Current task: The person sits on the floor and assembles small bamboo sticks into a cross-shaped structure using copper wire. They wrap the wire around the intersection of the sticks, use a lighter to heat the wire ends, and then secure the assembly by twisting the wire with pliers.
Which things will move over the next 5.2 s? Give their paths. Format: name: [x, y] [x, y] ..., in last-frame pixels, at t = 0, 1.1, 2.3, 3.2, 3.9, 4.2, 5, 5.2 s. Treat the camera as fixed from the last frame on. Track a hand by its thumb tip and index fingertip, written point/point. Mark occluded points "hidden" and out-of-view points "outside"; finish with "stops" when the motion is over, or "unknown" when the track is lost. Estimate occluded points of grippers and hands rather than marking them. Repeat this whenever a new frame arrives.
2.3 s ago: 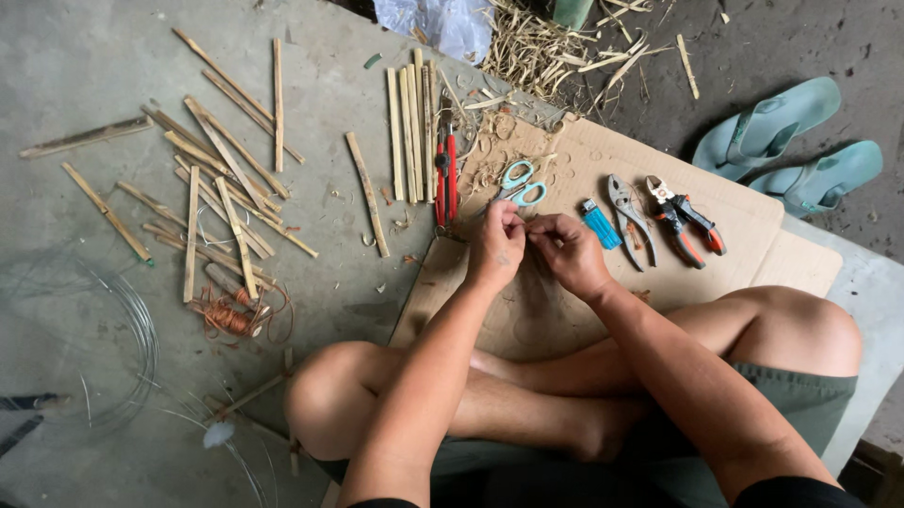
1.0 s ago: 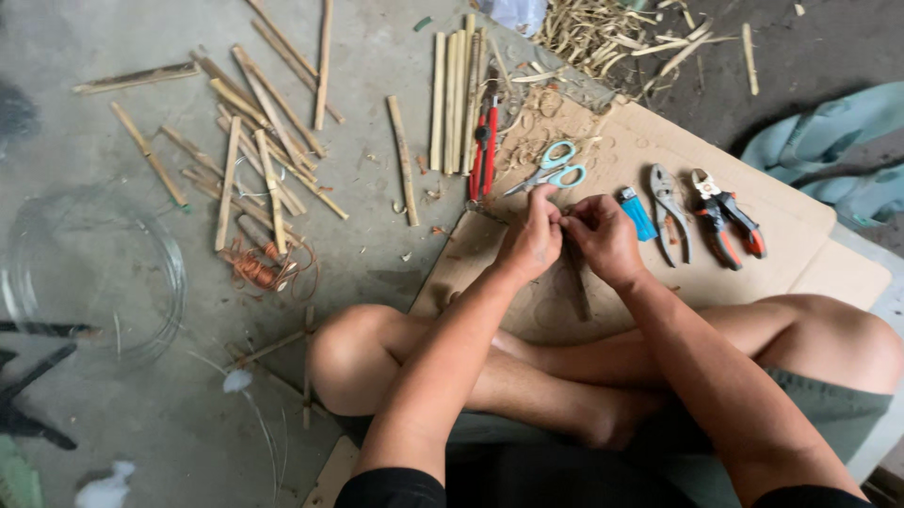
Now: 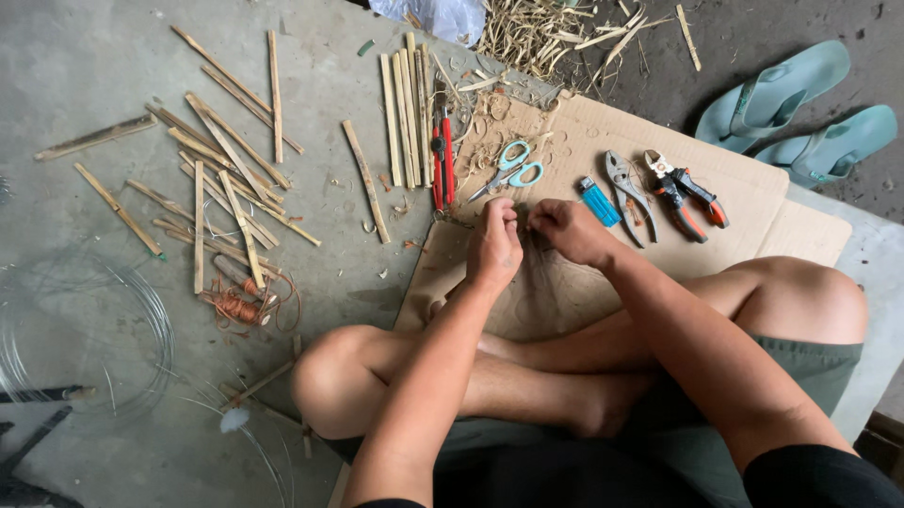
left hand: [514, 224]/[510, 205] [517, 233]/[509, 232] [522, 235]/[518, 222] [518, 232]/[516, 234] [525, 228]/[518, 219] [525, 233]/[519, 204] [526, 233]/[525, 228] [524, 233]/[523, 228]
right hand: [535, 225]/[532, 223] [542, 233]/[544, 225] [536, 228]/[535, 221] [534, 224]/[541, 226] [538, 231]/[536, 224] [540, 232]/[533, 226] [553, 213]/[548, 216] [553, 225]/[547, 220]

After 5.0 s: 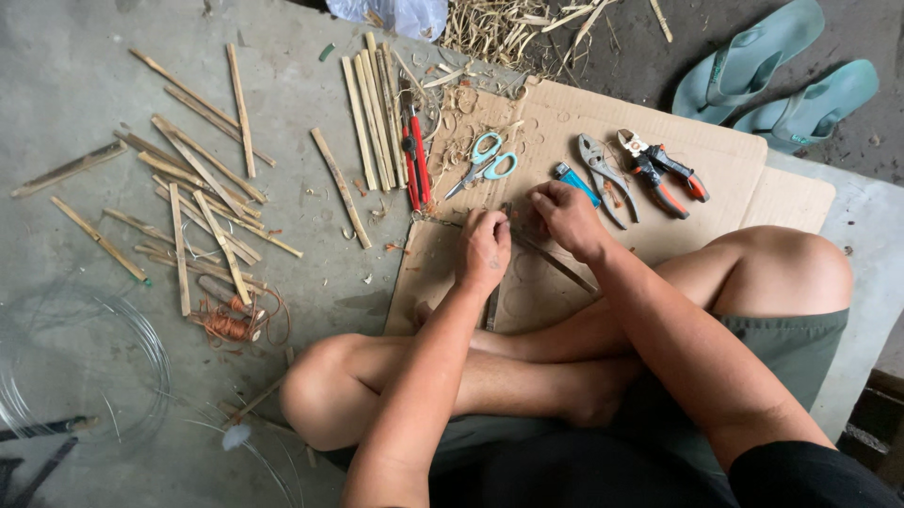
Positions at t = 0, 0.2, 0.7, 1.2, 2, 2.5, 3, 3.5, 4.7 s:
left hand: [505, 222]/[503, 217] [502, 222]/[501, 217] [508, 231]/[500, 217] [512, 236]/[511, 219] [512, 237]/[520, 227] [509, 224]/[509, 219] stops
right hand: [531, 199]/[527, 202] [532, 211]/[527, 206] [519, 214]/[507, 195] [525, 221]/[513, 212] [530, 219]/[529, 215] [523, 219]/[523, 218] [528, 216]/[517, 213] [519, 214]/[525, 212] [520, 209]/[523, 206]

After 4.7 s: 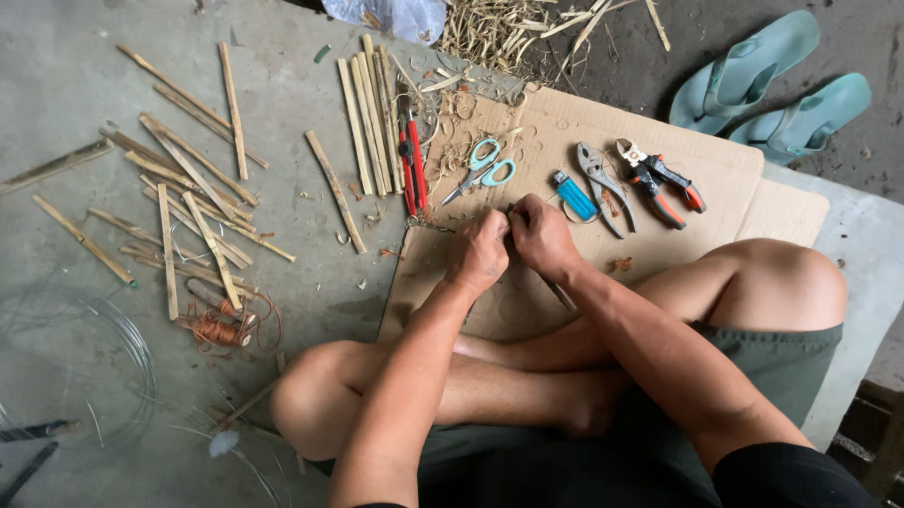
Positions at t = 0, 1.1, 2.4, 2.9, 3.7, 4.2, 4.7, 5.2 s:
left hand: [495, 229]/[500, 224] [506, 229]/[501, 209] [497, 227]/[485, 200] [498, 236]/[489, 191] [500, 222]/[485, 186] [496, 224]/[488, 185] [501, 226]/[480, 185] [497, 224]/[477, 185]
right hand: [514, 216]/[518, 213] [515, 231]/[517, 230] [515, 232]/[516, 227] [510, 233]/[502, 227] [518, 223]/[514, 219] [512, 224]/[509, 217] [511, 219]/[513, 213] [510, 225]/[506, 218]

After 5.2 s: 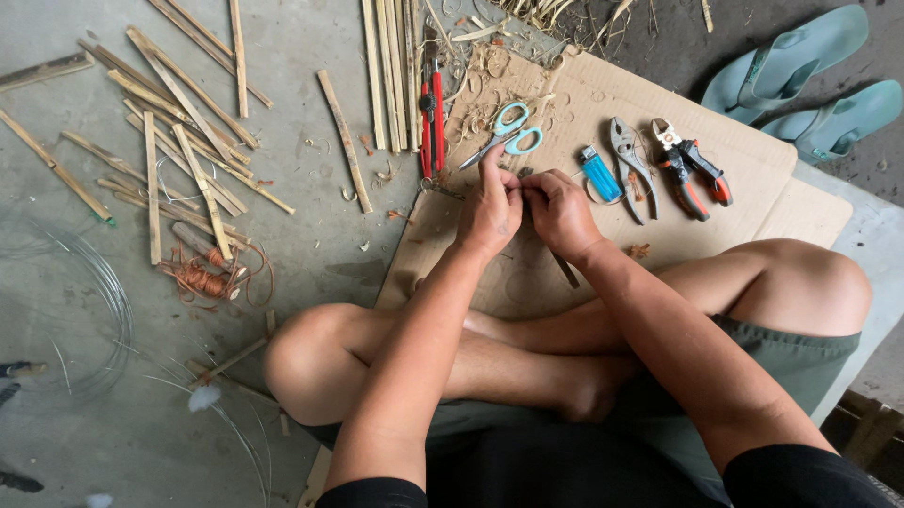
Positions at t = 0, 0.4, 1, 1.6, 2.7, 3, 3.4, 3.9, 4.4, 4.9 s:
left hand: [514, 190]/[499, 145] [516, 190]/[503, 154] [515, 196]/[517, 188] [513, 200]/[513, 195] [515, 210]/[501, 196] [518, 204]/[508, 202] [516, 198]/[510, 199] [517, 193]/[513, 196] [506, 186]/[504, 183] [516, 191]/[524, 183]
right hand: [530, 192]/[527, 184] [531, 192]/[528, 188] [532, 190]/[532, 189] [529, 195]/[531, 192] [536, 193]/[530, 180] [530, 198]/[526, 187] [532, 195]/[534, 192] [531, 188]/[539, 187] [571, 177]/[561, 162] [529, 211]/[525, 202]

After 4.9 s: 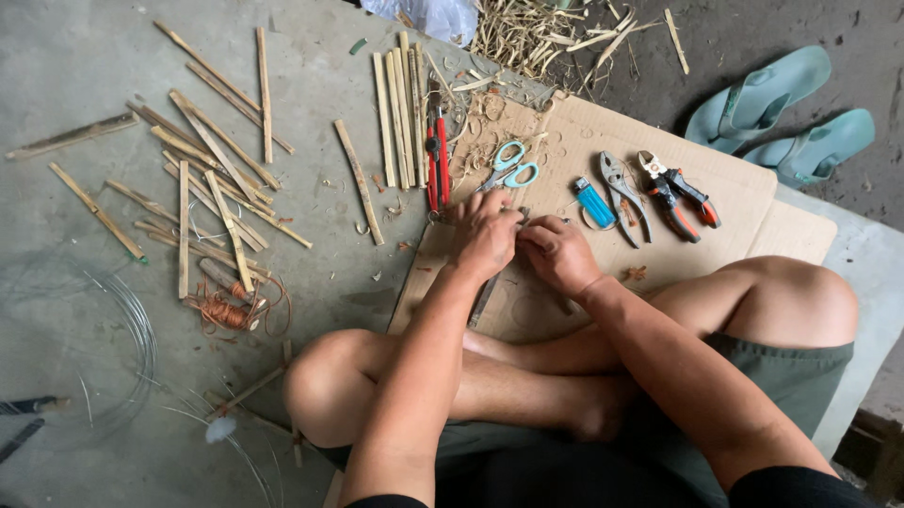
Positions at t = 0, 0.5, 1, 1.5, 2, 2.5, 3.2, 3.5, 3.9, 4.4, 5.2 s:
crossed dark bamboo sticks tied with wire: [521, 254] [515, 264] [514, 261] [522, 256] [518, 255] [527, 246] [532, 249] [534, 243] [539, 241] [538, 234] [521, 257]
left hand: [512, 226]/[519, 218] [521, 228]/[521, 223] [508, 213]/[506, 212] [501, 210]/[499, 210] [513, 213]/[510, 207] [526, 212]/[523, 205] [515, 198]/[512, 199] [518, 199]/[515, 197] [522, 201]/[519, 197] [519, 197]/[515, 194] [513, 215]/[511, 206]
right hand: [524, 243]/[521, 235] [533, 228]/[537, 222] [535, 225]/[536, 214] [521, 230]/[519, 213] [524, 214]/[522, 205] [535, 198]/[546, 202] [528, 222]/[522, 208] [533, 215]/[537, 211] [542, 192]/[545, 204] [531, 206]/[538, 195] [535, 222]/[522, 216]

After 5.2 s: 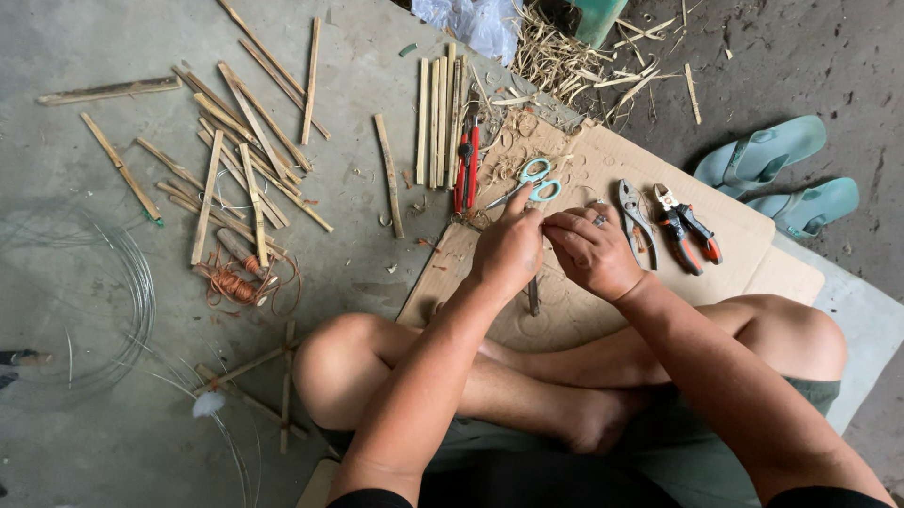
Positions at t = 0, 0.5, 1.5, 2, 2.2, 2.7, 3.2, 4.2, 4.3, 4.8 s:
crossed dark bamboo sticks tied with wire: [537, 271] [545, 267] [554, 263] [556, 264] [556, 266] [554, 268] [550, 276] [542, 285] stops
left hand: [535, 229]/[534, 222] [548, 227]/[546, 220] [550, 226]/[547, 219] [552, 227]/[548, 218] [551, 226]/[548, 218] [548, 231]/[549, 219] [546, 236]/[548, 220] [531, 244]/[536, 238] stops
right hand: [558, 237]/[549, 229] [558, 235]/[562, 229] [563, 223]/[573, 218] [557, 225]/[557, 220] [560, 228]/[559, 219] [562, 231]/[561, 226] [557, 235]/[556, 231] [559, 247]/[552, 240] [563, 246]/[557, 235] [546, 253]/[547, 245]

